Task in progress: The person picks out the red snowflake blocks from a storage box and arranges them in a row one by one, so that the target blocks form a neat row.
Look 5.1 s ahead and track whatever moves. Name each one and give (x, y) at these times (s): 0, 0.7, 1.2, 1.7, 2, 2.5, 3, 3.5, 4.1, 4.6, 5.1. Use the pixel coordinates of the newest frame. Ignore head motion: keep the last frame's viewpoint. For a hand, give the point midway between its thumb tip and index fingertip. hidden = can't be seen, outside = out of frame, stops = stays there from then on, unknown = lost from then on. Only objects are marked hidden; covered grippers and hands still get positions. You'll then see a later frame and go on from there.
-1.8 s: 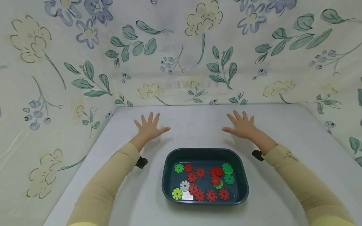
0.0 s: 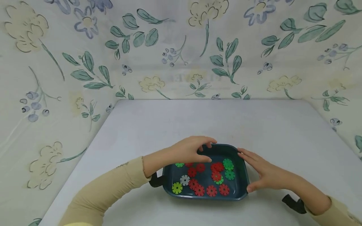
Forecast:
red snowflake block: (219, 167) (219, 167) (220, 169) (220, 170) (221, 171) (221, 166) (218, 145) (196, 123) (168, 110) (159, 117) (158, 123)
left hand: (210, 153) (217, 167) (217, 169) (217, 171) (218, 173) (219, 167) (215, 146) (194, 125) (166, 112) (157, 118) (155, 124)

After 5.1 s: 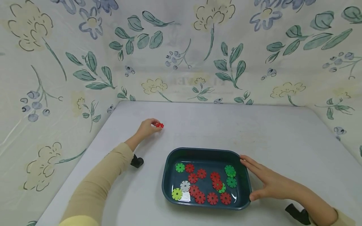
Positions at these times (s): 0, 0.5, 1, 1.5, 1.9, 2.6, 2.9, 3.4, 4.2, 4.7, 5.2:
red snowflake block: (215, 177) (215, 177) (215, 177) (215, 177) (215, 177) (215, 177) (215, 177) (216, 177) (216, 177) (214, 177) (214, 168)
left hand: (157, 126) (156, 129) (156, 126) (171, 111) (202, 123) (222, 168) (216, 174) (215, 176) (213, 180) (212, 180) (214, 172)

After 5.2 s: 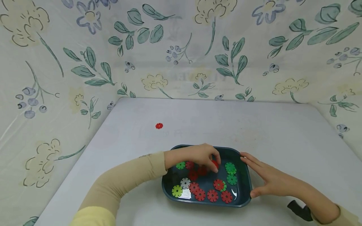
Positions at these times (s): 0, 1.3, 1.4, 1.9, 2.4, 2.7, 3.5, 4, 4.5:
red snowflake block: (215, 164) (175, 116) (174, 118) (171, 126) (169, 126) stops
left hand: (215, 168) (173, 116) (172, 119) (169, 127) (166, 127) (165, 125) (165, 116) (173, 102) (203, 122)

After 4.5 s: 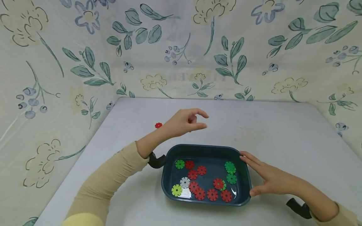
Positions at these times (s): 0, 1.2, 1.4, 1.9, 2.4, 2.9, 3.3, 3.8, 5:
left hand: (203, 123) (217, 182) (216, 182) (215, 183) (213, 182) (211, 185) stops
right hand: (239, 174) (240, 174) (240, 174) (240, 174) (240, 174) (237, 162) (236, 159) (236, 159) (232, 155)

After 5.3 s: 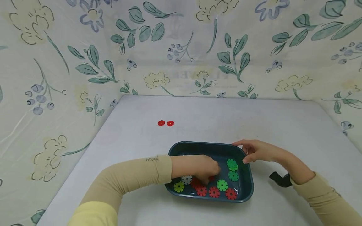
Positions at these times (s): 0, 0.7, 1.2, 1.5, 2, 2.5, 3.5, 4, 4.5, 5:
red snowflake block: (211, 178) (205, 141) (186, 126) (184, 125) (185, 126) (184, 125) (181, 124) stops
left hand: (208, 179) (202, 143) (183, 128) (181, 127) (182, 127) (179, 126) (177, 125) (175, 119) (180, 111) (206, 144)

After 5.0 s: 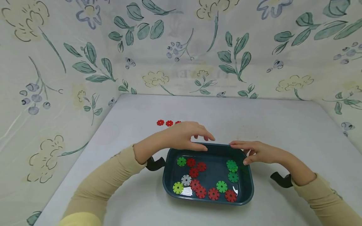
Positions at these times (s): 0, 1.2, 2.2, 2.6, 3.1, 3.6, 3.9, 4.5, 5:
red snowflake block: (231, 196) (231, 196) (231, 193) (233, 181) (223, 141) (198, 118) (190, 121) (188, 125) (186, 124)
left hand: (206, 145) (229, 196) (229, 194) (231, 182) (221, 141) (195, 118) (188, 121) (184, 126) (183, 125)

